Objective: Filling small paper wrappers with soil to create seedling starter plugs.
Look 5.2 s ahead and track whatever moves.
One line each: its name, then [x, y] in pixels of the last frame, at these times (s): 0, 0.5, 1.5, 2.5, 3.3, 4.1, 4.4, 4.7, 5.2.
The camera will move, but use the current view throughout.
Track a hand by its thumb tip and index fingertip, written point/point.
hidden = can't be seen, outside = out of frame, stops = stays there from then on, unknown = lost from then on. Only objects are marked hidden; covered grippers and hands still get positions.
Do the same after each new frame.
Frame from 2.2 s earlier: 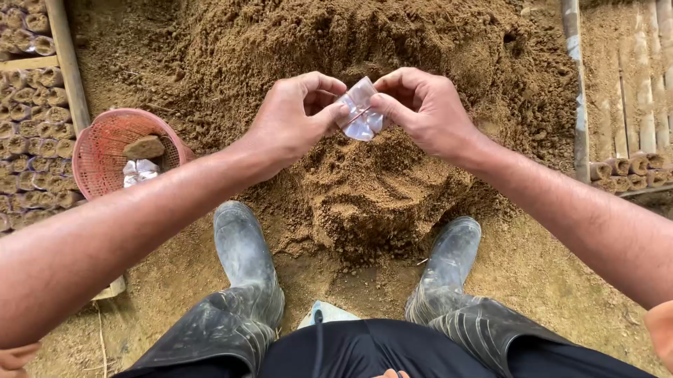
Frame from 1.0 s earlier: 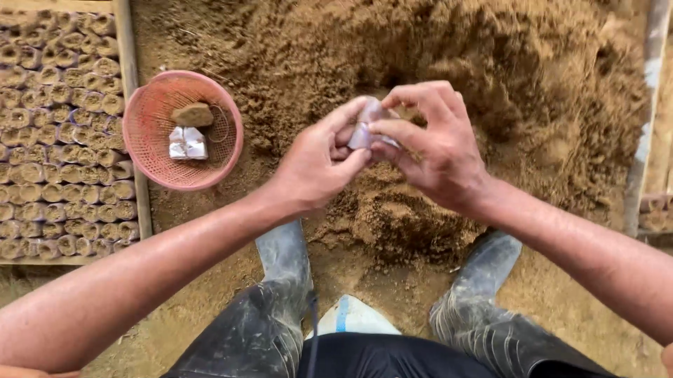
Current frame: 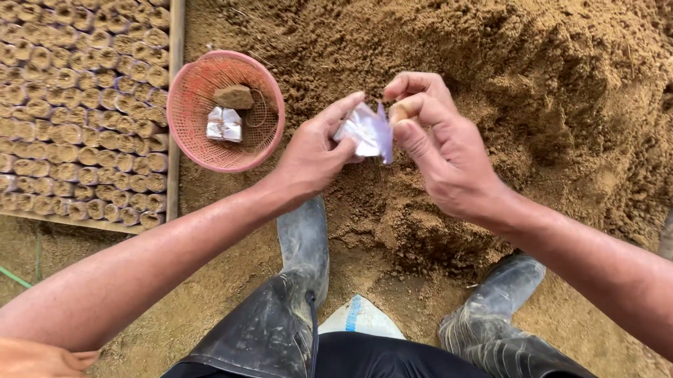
bundle of small plastic wrappers: [360, 130] [235, 126] [297, 157] [257, 131] [286, 136] stops
single clear plastic seedling wrapper: [385, 133] [444, 138] [510, 177] [489, 173] [559, 167] [563, 160] [549, 168] stops
left hand: [352, 142]/[360, 90] [228, 140]/[232, 96] [511, 168]/[510, 161] [269, 126]/[260, 117] [558, 165]/[557, 148] [611, 101]/[601, 119] [598, 121]/[592, 121] [563, 167]/[596, 123] [573, 174]/[580, 126]
right hand: [394, 122]/[386, 133] [466, 114]/[448, 118] [533, 146]/[508, 153] [509, 151]/[495, 156] [595, 145]/[561, 147] [578, 178]/[571, 172] [563, 185]/[556, 179] [552, 179]/[547, 182] [554, 176]/[549, 180]

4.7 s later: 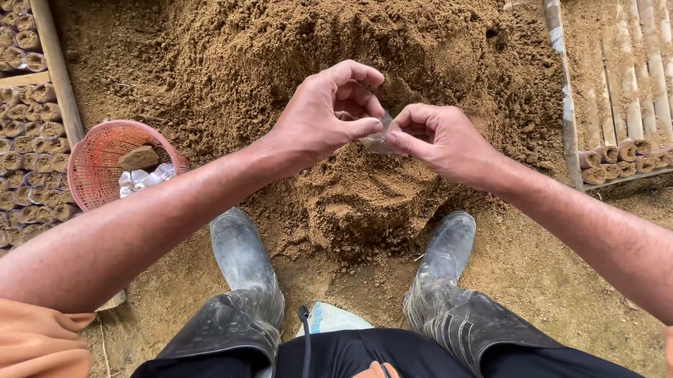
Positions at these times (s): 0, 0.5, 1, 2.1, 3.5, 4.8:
single clear plastic seedling wrapper: [379, 133] [376, 135] [372, 119] [353, 121] [303, 114] [340, 124]
left hand: [378, 127]/[384, 84] [383, 131]/[382, 90] [368, 106]/[364, 81] [355, 121]/[339, 81] [301, 105]/[272, 46] [340, 137]/[359, 103]
right hand: [388, 140]/[389, 144] [386, 137]/[388, 141] [371, 142]/[372, 119] [367, 123]/[366, 124] [363, 191]/[387, 120] [374, 146]/[358, 126]

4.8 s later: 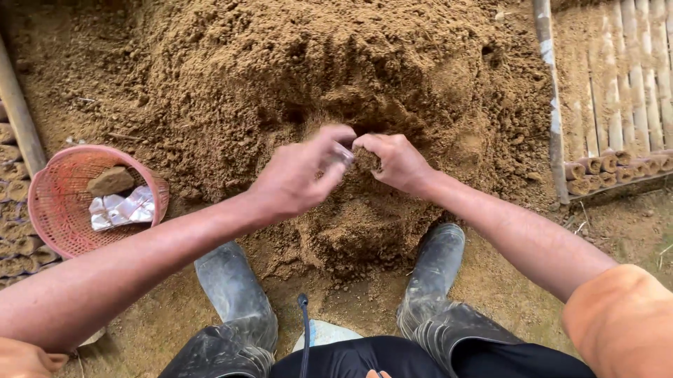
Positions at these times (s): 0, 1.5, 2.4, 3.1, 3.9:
single clear plastic seedling wrapper: [339, 155] [347, 182] [349, 176] stops
left hand: [338, 169]/[358, 133] [359, 207]/[348, 188] [350, 208]/[355, 182] [350, 204]/[351, 181] [356, 205]/[347, 182]
right hand: [369, 164]/[353, 146] [391, 173]/[376, 125] [383, 179]/[367, 153] [391, 186]/[383, 137] [381, 191]/[351, 156]

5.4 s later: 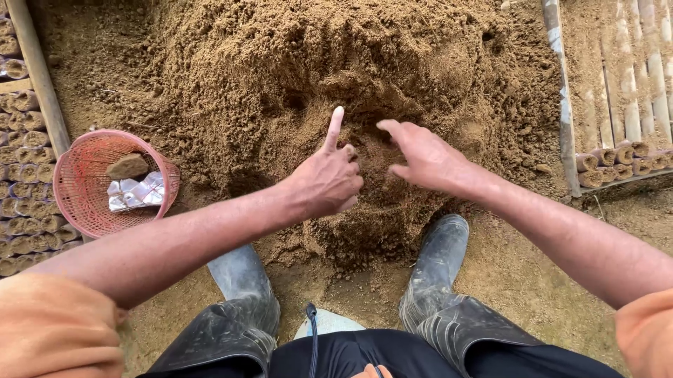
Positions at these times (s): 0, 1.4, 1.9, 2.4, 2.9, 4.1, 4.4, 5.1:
left hand: [349, 194]/[341, 173] [348, 201]/[340, 174] [352, 204]/[338, 180] [347, 200]/[326, 181] [350, 200]/[329, 173] [350, 201]/[334, 178] stops
right hand: [400, 168]/[380, 123] [363, 178]/[343, 155] [371, 163]/[375, 111] [378, 170]/[369, 148] [374, 188]/[346, 141] [377, 177]/[353, 126] [374, 189]/[371, 149] [371, 175]/[347, 154]

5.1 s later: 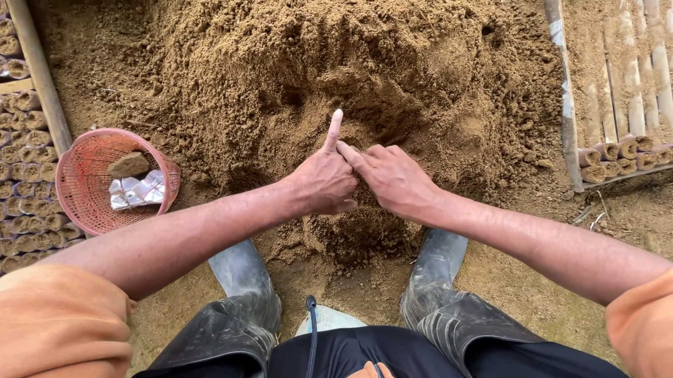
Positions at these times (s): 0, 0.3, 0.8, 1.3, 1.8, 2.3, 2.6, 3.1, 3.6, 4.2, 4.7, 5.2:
single clear plastic seedling wrapper: [352, 168] [353, 167] [352, 155] [348, 154] [349, 160] [354, 167] [364, 156] [378, 133] [375, 156] [368, 163] [358, 168] [362, 172]
left hand: [352, 200]/[331, 178] [353, 201]/[334, 176] [357, 203]/[338, 173] [354, 202]/[337, 175] [349, 198]/[331, 167] [361, 208]/[354, 188] [350, 185]/[338, 177] [331, 111]/[360, 136] [350, 136]/[382, 147] [352, 129]/[378, 145] [346, 134]/[364, 146] [358, 139]/[369, 154]
right hand: [372, 172]/[348, 151] [367, 173]/[346, 148] [375, 160]/[361, 139] [378, 173]/[359, 158] [371, 165]/[345, 139] [358, 163]/[344, 144] [377, 158]/[362, 140] [394, 133]/[386, 96] [416, 151]/[416, 119] [380, 182]/[372, 173] [364, 155]/[359, 144] [356, 156]/[355, 155]

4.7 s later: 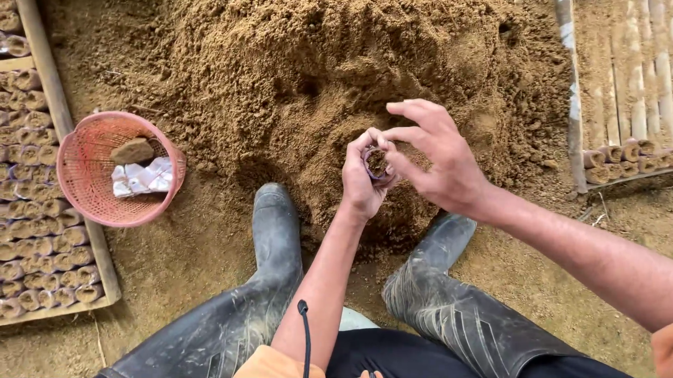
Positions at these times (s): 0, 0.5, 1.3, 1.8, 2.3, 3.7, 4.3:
single clear plastic seedling wrapper: [377, 165] [381, 169] [326, 151] [337, 150] [358, 153] [370, 158] [362, 153]
left hand: [364, 131]/[381, 143] [378, 136]/[388, 151] [322, 129]/[332, 136] [333, 132]/[343, 137] [356, 134]/[365, 142] [369, 131]/[383, 152] [351, 128]/[369, 139]
right hand: [388, 152]/[383, 141] [378, 153]/[376, 152] [396, 146]/[394, 129] [425, 123]/[408, 117] [421, 121]/[394, 109] [404, 153]/[369, 151] [402, 145]/[372, 130]

